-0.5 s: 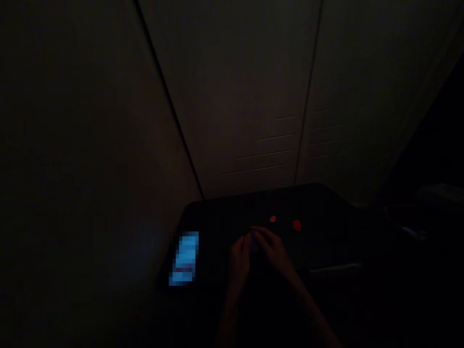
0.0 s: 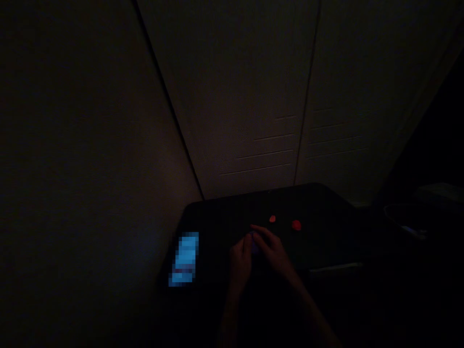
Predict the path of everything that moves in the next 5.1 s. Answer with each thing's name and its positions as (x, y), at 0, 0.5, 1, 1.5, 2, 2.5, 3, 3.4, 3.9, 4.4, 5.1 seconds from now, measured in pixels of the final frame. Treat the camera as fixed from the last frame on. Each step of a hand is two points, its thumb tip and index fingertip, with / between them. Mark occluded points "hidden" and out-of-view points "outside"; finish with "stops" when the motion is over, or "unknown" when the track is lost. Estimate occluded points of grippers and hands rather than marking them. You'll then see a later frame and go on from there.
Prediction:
purple modeling clay: (254, 244) (254, 243) (252, 242) (253, 241) (252, 238) stops
right hand: (254, 234)/(250, 226) (254, 234)/(251, 229) (253, 236)/(249, 227) (252, 237)/(248, 233) (254, 234)/(252, 234) (255, 234)/(252, 237) (255, 234)/(253, 236) (258, 230)/(255, 230) (254, 233)/(253, 232) (255, 233)/(254, 233) (253, 234)/(254, 236)

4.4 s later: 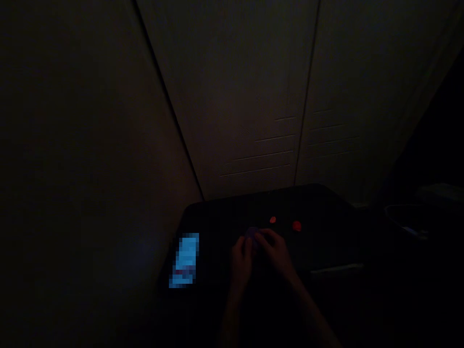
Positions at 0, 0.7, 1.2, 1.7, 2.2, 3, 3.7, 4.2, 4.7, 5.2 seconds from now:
purple modeling clay: (251, 235) (250, 237) (250, 234) (252, 233) (255, 238) (253, 244) (251, 238) (253, 238) (253, 242) (254, 244)

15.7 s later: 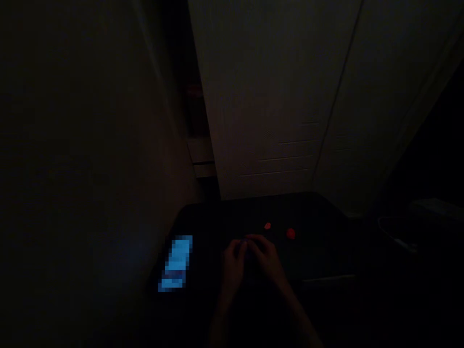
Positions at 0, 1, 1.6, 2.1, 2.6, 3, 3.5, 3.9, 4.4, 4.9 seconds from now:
right hand: (249, 240)/(246, 237) (248, 241)/(249, 231) (193, 288)/(179, 272) (186, 290)/(176, 275) (187, 288)/(179, 270) (187, 267)/(180, 251) (190, 264)/(188, 249) (180, 266)/(184, 247) (184, 264)/(188, 246) (185, 265)/(185, 247)

